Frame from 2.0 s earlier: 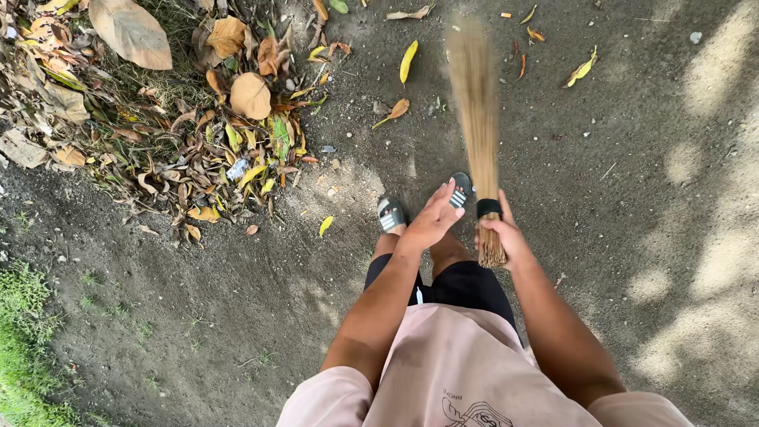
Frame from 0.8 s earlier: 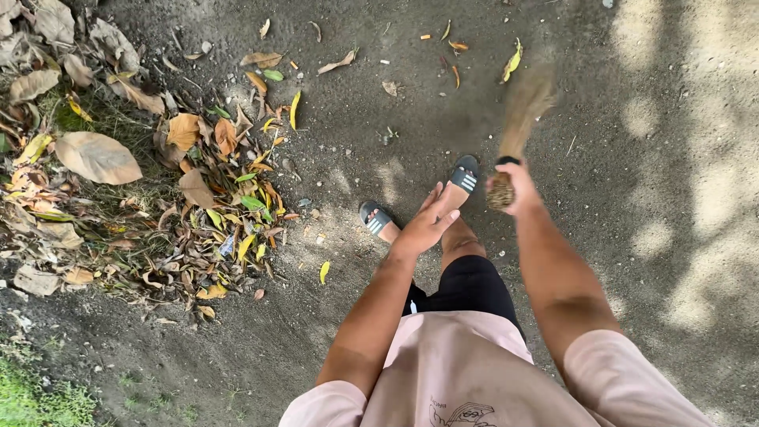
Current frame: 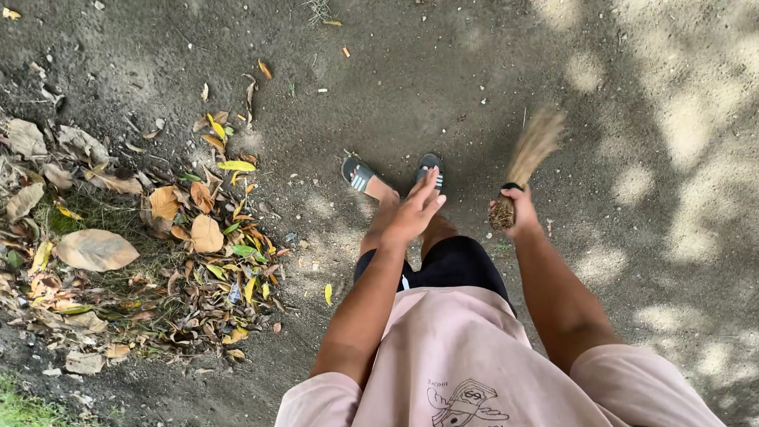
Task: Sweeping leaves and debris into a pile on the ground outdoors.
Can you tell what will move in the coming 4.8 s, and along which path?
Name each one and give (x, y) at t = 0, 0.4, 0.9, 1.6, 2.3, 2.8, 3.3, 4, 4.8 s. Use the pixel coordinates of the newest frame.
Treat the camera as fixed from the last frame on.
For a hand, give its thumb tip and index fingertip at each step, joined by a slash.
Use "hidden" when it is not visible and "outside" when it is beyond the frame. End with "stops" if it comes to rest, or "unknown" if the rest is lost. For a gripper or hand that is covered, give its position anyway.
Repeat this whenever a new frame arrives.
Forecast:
stick broom: (524, 166) (309, 148) (371, 67) outside outside (130, 50) outside hidden hidden
left hand: (443, 197)/(434, 169) (372, 174)/(362, 147) (329, 152)/(318, 127) (322, 96)/(311, 75) (268, 51)/(255, 35) (151, 67)/(137, 55) outside outside unknown
right hand: (502, 191)/(516, 179) (359, 191)/(357, 183) (366, 107)/(377, 89) (382, 27)/outside (305, 14)/outside (166, 66)/(176, 53) outside unknown

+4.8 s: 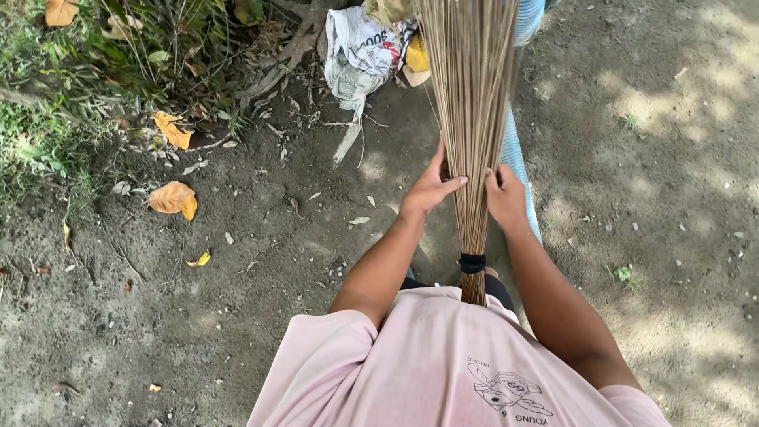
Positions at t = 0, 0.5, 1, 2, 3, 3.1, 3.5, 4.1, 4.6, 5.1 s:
stick broom: (470, 130) (446, 65) (392, 65) (419, 75) (404, 94) (384, 110) (427, 92) (337, 186) (321, 162) (329, 95)
large yellow leaf: (417, 53) (417, 53) (417, 53) (417, 53) (395, 115) (390, 104) (347, 140) (226, 332) outside outside
tan veined leaf: (414, 76) (414, 76) (414, 76) (414, 76) (356, 150) (327, 180) (278, 311) stops
left hand: (466, 180)/(441, 135) (455, 103)/(414, 72) (418, 80)/(383, 91) (442, 65)/(428, 70) (444, 76)/(428, 82) (431, 90)/(414, 99) (435, 104)/(420, 111) (393, 188)/(375, 197) (358, 155)/(342, 160) (335, 125)/(323, 131)
right hand: (488, 172)/(488, 169) (485, 93)/(486, 100) (460, 106)/(454, 85) (461, 78)/(448, 74) (429, 98)/(417, 95) (420, 106)/(407, 108) (443, 105)/(437, 102) (385, 186)/(368, 177) (349, 153)/(343, 153) (342, 105)/(340, 98)

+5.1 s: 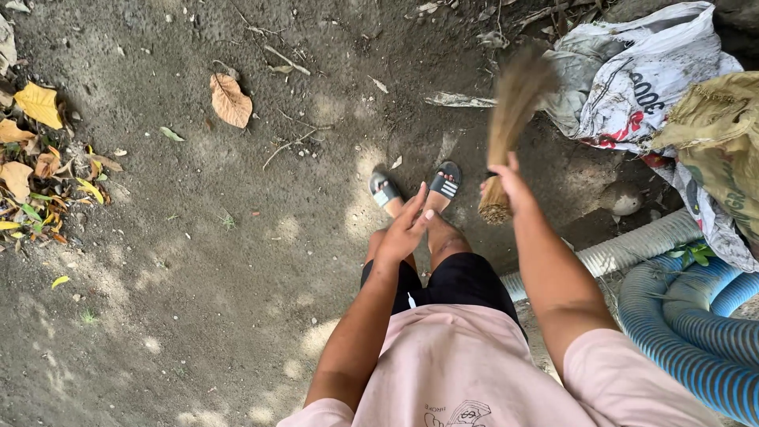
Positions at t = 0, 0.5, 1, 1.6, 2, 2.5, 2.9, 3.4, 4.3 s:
stick broom: (506, 133) (500, 75) (396, 66) (505, 12) outside outside (447, 11) outside (284, 120)
left hand: (432, 214)/(425, 184) (418, 178)/(412, 148) (383, 137)/(376, 108) (422, 89)/(413, 62) (423, 83)/(413, 59) (417, 87)/(405, 63) (385, 77)/(373, 54) (321, 86)/(307, 63) (184, 117)/(166, 117)
right hand: (490, 168)/(506, 147) (481, 136)/(506, 112) (411, 146)/(425, 112) (480, 100)/(513, 69) (446, 67)/(452, 19) (427, 59)/(432, 11) (420, 65)/(447, 45) (356, 62)/(374, 29) (285, 117)/(290, 107)

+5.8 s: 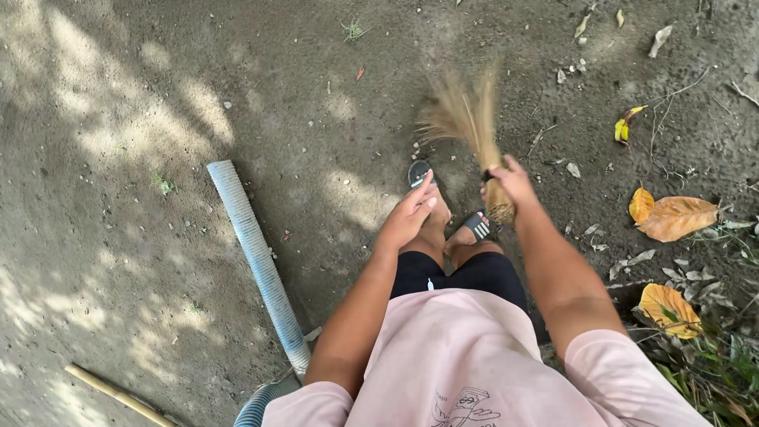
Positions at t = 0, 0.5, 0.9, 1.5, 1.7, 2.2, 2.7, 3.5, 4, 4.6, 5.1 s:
stick broom: (479, 140) (363, 140) outside outside outside outside outside outside (661, 277) (660, 297) (667, 278)
left hand: (433, 201)/(430, 172) (388, 155)/(383, 128) (390, 106)/(383, 78) outside outside outside outside (755, 220)/outside (710, 230)/(740, 219) (758, 253)/outside (735, 235)/outside
right hand: (489, 169)/(500, 153) (389, 172)/(385, 158) (490, 34)/(502, 21) (505, 19)/outside outside outside (727, 192)/(703, 196) (680, 242)/(680, 253) (655, 256)/(642, 259) (645, 277)/(642, 297) (620, 263)/(633, 279)

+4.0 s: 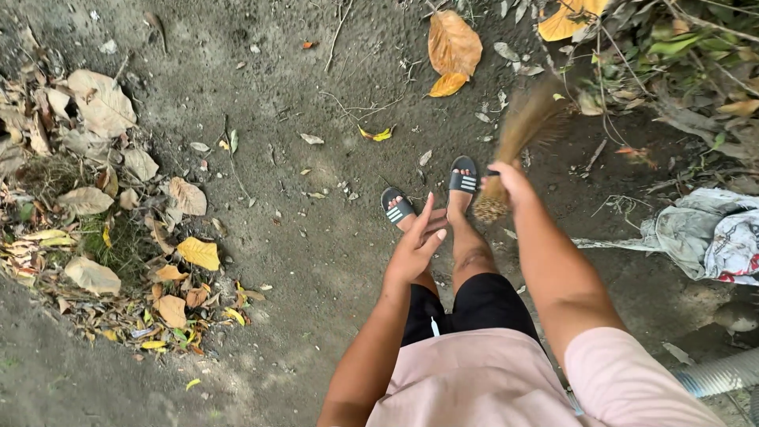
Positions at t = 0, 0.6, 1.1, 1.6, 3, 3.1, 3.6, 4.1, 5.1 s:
stick broom: (515, 142) (537, 154) (511, 161) (342, 211) outside outside outside (631, 7) (580, 56)
round yellow-orange leaf: (569, 17) (569, 17) (569, 17) (569, 17) (569, 17) (587, 0) outside outside outside
left hand: (443, 234)/(430, 195) (455, 208)/(442, 174) (443, 227)/(432, 193) (370, 268)/(353, 244) (459, 155)/(446, 122) (472, 140)/(458, 107) (528, 94)/(515, 56) (527, 97)/(514, 63) (526, 102)/(513, 68)
right hand: (489, 165)/(497, 160) (513, 193)/(541, 164) (499, 230)/(519, 190) (374, 261)/(376, 227) (592, 30)/outside (576, 28)/(584, 3) (619, 37)/(639, 6) (618, 47)/(623, 29) (568, 98)/(592, 74)

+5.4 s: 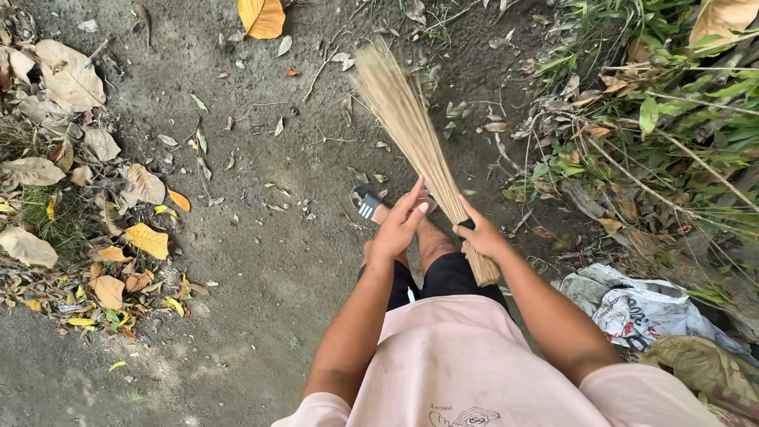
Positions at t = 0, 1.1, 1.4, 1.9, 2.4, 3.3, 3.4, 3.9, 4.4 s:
stick broom: (429, 164) (339, 216) (360, 249) (313, 189) (295, 135) (241, 214) (257, 245) (250, 341) (227, 312)
left hand: (425, 206)/(421, 177) (325, 257)/(320, 231) (309, 264)/(301, 239) (303, 253)/(292, 231) (296, 198)/(280, 179) (281, 213)/(261, 214) (287, 227)/(265, 238) (281, 315)/(271, 320) (265, 303)/(256, 303)
right hand: (455, 231)/(459, 193) (362, 275)/(365, 238) (347, 259)/(356, 247) (334, 242)/(337, 213) (318, 164)/(325, 137) (294, 225)/(281, 198) (303, 255)/(286, 230) (273, 315)/(270, 301) (233, 269)/(249, 259)

